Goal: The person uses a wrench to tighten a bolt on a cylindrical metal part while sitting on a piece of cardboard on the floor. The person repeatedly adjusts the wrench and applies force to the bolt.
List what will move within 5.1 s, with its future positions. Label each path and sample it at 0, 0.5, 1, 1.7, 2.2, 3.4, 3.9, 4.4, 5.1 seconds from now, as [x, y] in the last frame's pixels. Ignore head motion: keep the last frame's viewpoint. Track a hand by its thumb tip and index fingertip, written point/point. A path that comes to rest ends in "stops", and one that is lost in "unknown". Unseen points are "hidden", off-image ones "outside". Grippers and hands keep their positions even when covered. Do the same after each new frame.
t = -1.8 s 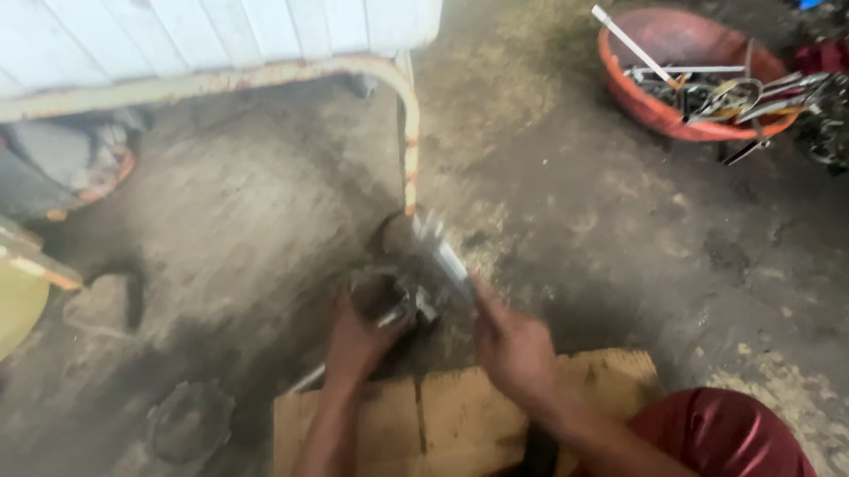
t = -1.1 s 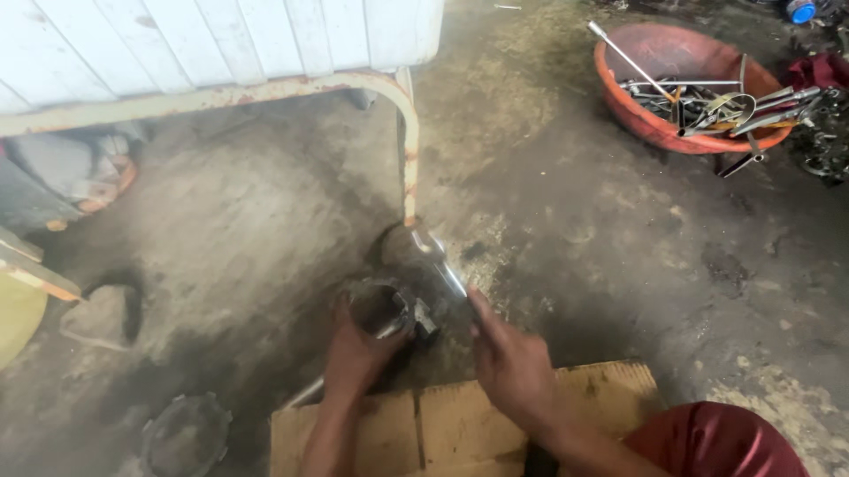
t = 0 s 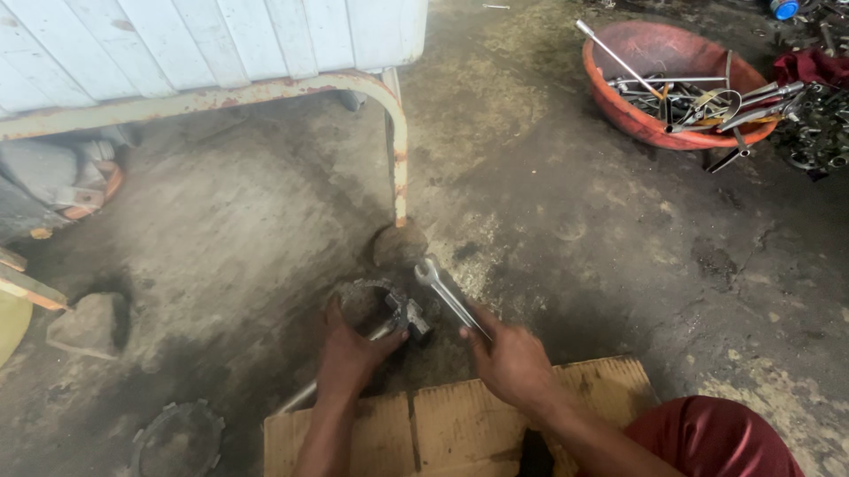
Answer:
silver open-end wrench: [463, 313] [460, 321] [448, 311] [448, 295] [449, 295] [472, 307] [490, 329] [490, 329] [455, 316]
toothed metal ring (clutch plate): [366, 309] [368, 310] [372, 309] [372, 309] [372, 309] [355, 308] [336, 299] [373, 310] [371, 311]
left hand: [404, 334]/[331, 292] [404, 335]/[331, 292] [403, 338]/[337, 291] [403, 339]/[335, 290] [402, 335]/[339, 285] [378, 340]/[315, 283] [364, 337]/[314, 274] [395, 339]/[332, 294] [384, 346]/[332, 283]
right hand: [470, 333]/[473, 301] [462, 343]/[469, 305] [467, 342]/[461, 304] [460, 344]/[457, 300] [468, 337]/[457, 299] [449, 333]/[455, 302] [457, 378]/[465, 372] [493, 338]/[523, 297] [474, 334]/[465, 320]

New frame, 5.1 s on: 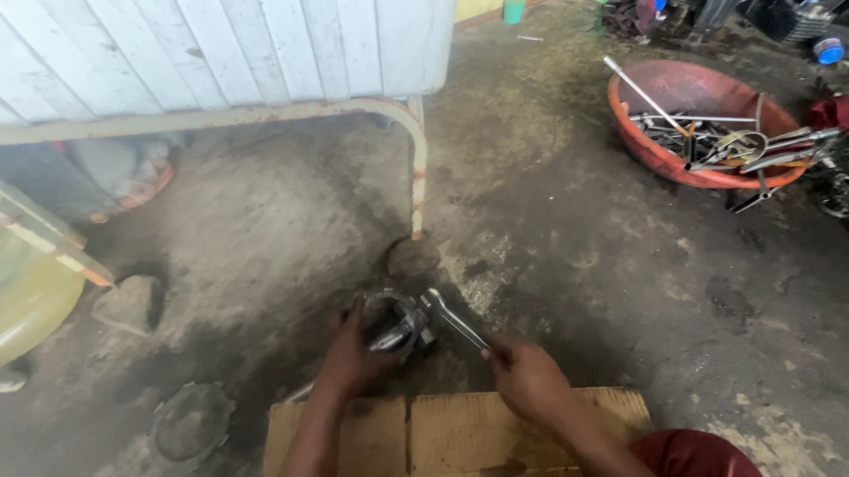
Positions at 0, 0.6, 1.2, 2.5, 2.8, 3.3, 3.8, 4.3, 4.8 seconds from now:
silver open-end wrench: [471, 335] [463, 354] [473, 334] [463, 312] [465, 313] [463, 313] [463, 340] [458, 344] [481, 311]
left hand: [401, 358]/[358, 294] [416, 352]/[349, 303] [405, 345]/[361, 288] [411, 347]/[381, 290] [410, 346]/[377, 286] [409, 346]/[383, 288] [412, 344]/[375, 283] stops
right hand: [488, 354]/[480, 340] [479, 373]/[474, 362] [487, 349]/[488, 341] [479, 332]/[482, 335] [483, 331]/[482, 327] [480, 333]/[482, 329] [468, 344]/[483, 349] [466, 356]/[476, 357] [493, 325]/[498, 318]

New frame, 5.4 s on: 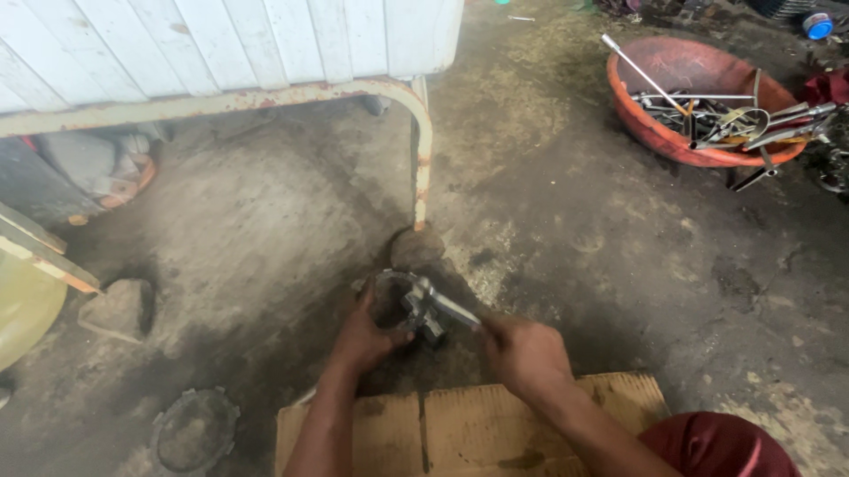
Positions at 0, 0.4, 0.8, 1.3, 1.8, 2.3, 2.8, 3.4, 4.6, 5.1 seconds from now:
silver open-end wrench: [470, 318] [469, 293] [561, 247] [593, 283] [573, 274] [730, 151] [489, 340] [462, 351] [471, 339] [471, 329]
toothed metal ring (clutch plate): [394, 301] [395, 297] [392, 291] [369, 286] [368, 303] [384, 291] [378, 297] [369, 319] [393, 317] [384, 318]
left hand: [411, 335]/[371, 270] [409, 335]/[372, 274] [409, 331]/[370, 269] [387, 328]/[326, 263] [393, 337]/[325, 286] [393, 313]/[370, 283] [401, 327]/[372, 289] [410, 338]/[370, 301] [418, 352]/[352, 296] [413, 349]/[372, 292]
right hand: [483, 326]/[475, 308] [483, 317]/[484, 299] [570, 259]/[563, 260] [575, 286]/[561, 276] [545, 298]/[553, 279] [662, 206]/[688, 171] [497, 342]/[501, 355] [472, 365]/[469, 357] [484, 358]/[478, 340] [495, 341]/[493, 321]

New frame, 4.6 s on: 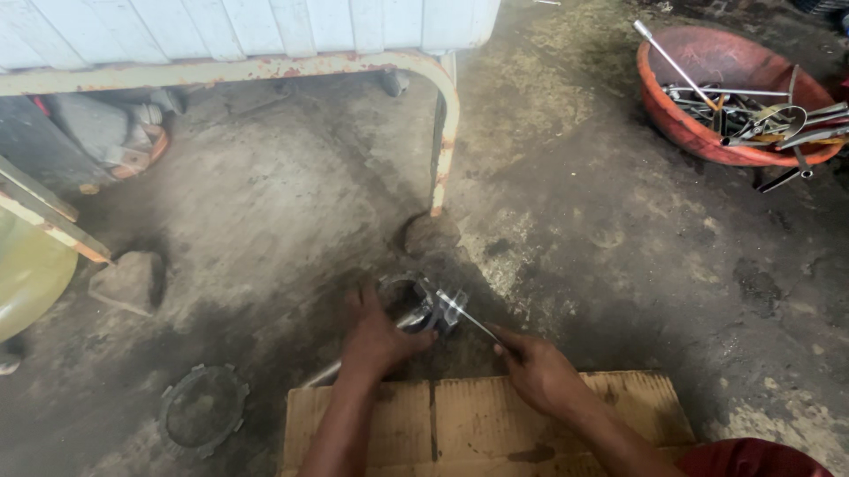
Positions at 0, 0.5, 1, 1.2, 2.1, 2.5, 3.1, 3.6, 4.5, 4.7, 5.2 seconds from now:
silver open-end wrench: [484, 329] [486, 318] [491, 286] [479, 325] [496, 298] [498, 292] [489, 307] [481, 311] [477, 330] [511, 296] [476, 331]
left hand: [430, 339]/[363, 278] [424, 335]/[383, 276] [424, 332]/[381, 273] stops
right hand: [498, 349]/[491, 330] [511, 332]/[509, 311] [506, 324]/[508, 322] [497, 331]/[502, 333] [503, 327]/[503, 335] [519, 321]/[519, 311] [503, 328]/[506, 329] [501, 329]/[503, 329] [498, 339]/[503, 345] [517, 328]/[513, 324] [500, 336]/[503, 340]

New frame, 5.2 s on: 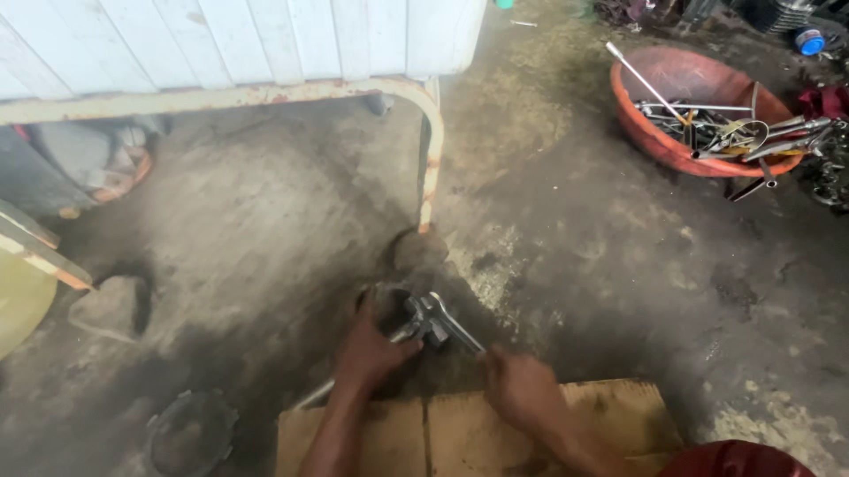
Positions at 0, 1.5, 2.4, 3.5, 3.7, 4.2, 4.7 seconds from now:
silver open-end wrench: [470, 341] [468, 289] [659, 291] [489, 343] [521, 295] [711, 301] [732, 313]
toothed metal ring (clutch plate): [393, 313] [397, 313] [400, 307] [405, 318] stops
left hand: [423, 340]/[374, 282] [416, 346]/[380, 289] [427, 340]/[371, 284] [439, 347]/[371, 284] [438, 347]/[378, 292] [441, 347]/[380, 288] [445, 349]/[383, 284]
right hand: [493, 345]/[495, 349] [486, 341]/[483, 304] [658, 294]/[634, 292] [502, 358]/[499, 344] [539, 319]/[525, 315] [699, 294]/[697, 293] [750, 307]/[741, 297]

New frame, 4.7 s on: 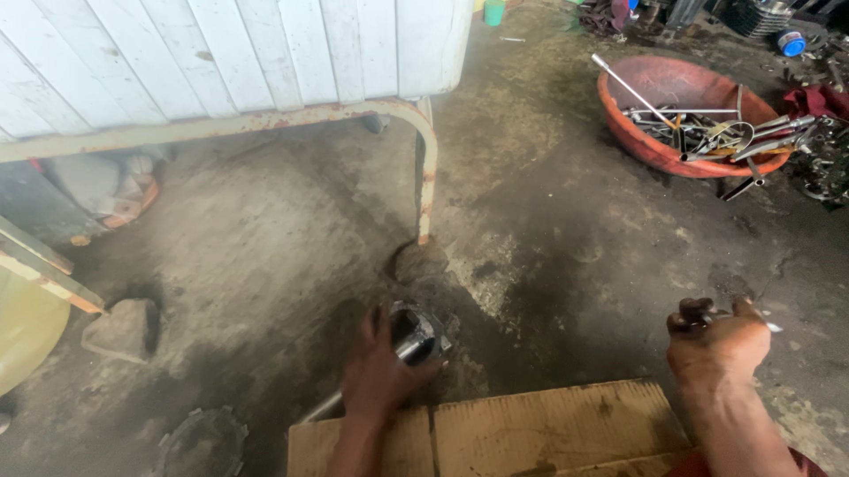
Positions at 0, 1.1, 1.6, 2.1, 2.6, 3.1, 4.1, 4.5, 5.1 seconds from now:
silver open-end wrench: [723, 317] [477, 357] [537, 301] [700, 285] [488, 329] [464, 341] [456, 349] [475, 317] [459, 344]
toothed metal ring (clutch plate): [407, 334] [405, 340] [406, 330] [367, 308] [407, 329] stops
left hand: [443, 364]/[381, 301] [440, 358]/[373, 314] [434, 361]/[376, 314] [398, 308]/[338, 297] [436, 358]/[387, 307] [438, 359]/[389, 311] stops
right hand: [740, 310]/[732, 300] [490, 381]/[482, 349] [549, 317]/[547, 307] [692, 283]/[685, 277] [500, 345]/[504, 339] [485, 362]/[481, 354] [472, 365]/[463, 336] [492, 350]/[489, 325] [476, 362]/[469, 343]

